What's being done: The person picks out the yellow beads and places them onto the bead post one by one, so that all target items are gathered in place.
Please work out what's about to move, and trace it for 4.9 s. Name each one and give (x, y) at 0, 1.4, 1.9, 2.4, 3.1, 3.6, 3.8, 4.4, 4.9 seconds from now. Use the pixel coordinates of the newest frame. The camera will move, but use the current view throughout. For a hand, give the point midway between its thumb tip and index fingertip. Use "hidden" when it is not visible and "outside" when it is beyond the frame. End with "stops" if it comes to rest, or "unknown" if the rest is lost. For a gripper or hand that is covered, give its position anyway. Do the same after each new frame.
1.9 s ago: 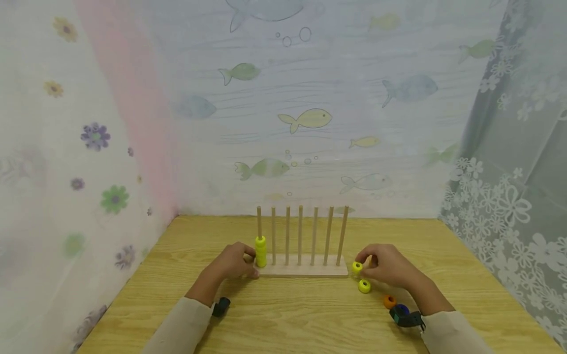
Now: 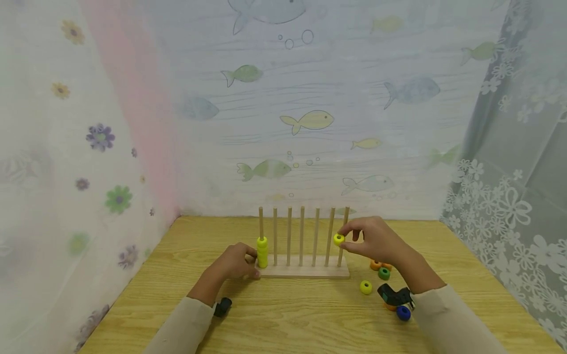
yellow bead: (338, 239) (317, 223) (308, 217) (297, 213) (281, 210) (272, 209) (269, 209) (265, 210) (262, 208)
right hand: (337, 242) (316, 226) (306, 221) (295, 217) (279, 213) (271, 210) (268, 211) (262, 211) (259, 209)

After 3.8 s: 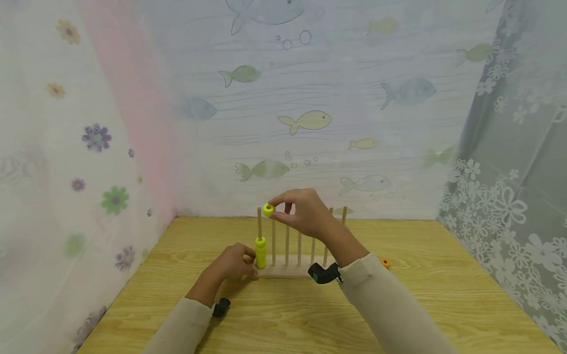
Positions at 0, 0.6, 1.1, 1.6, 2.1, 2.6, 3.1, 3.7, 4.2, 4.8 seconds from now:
yellow bead: (268, 209) (263, 210) (260, 207) (258, 205) (260, 207) (258, 215) (260, 233) stops
right hand: (266, 211) (260, 211) (258, 209) (256, 207) (257, 209) (258, 210) (259, 209) (262, 209) (266, 215) (279, 229)

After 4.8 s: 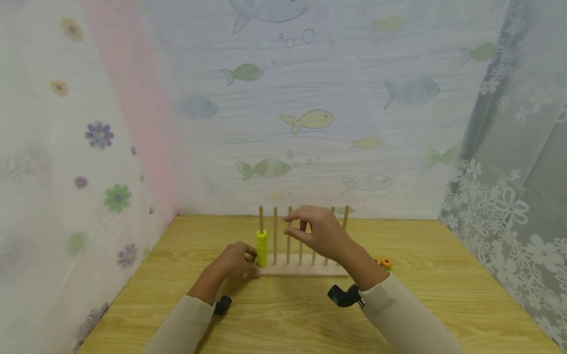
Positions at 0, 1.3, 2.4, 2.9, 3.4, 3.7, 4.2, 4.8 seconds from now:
yellow bead: hidden (365, 287) (365, 287) (357, 280) (357, 280) (357, 279) (366, 280) (361, 265)
right hand: (281, 228) (323, 253) (357, 273) (355, 279) (356, 281) (355, 279) (361, 280) (357, 265)

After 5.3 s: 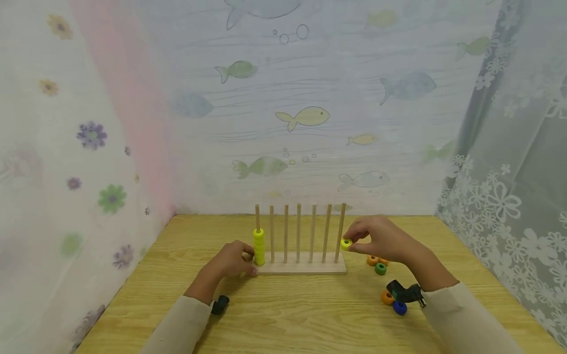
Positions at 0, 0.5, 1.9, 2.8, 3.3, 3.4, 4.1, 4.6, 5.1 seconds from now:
yellow bead: (346, 244) (336, 238) (304, 213) (274, 206) (264, 204) (262, 204) (255, 202) (253, 197) (255, 218)
right hand: (344, 246) (333, 241) (301, 217) (272, 208) (262, 205) (261, 205) (255, 204) stops

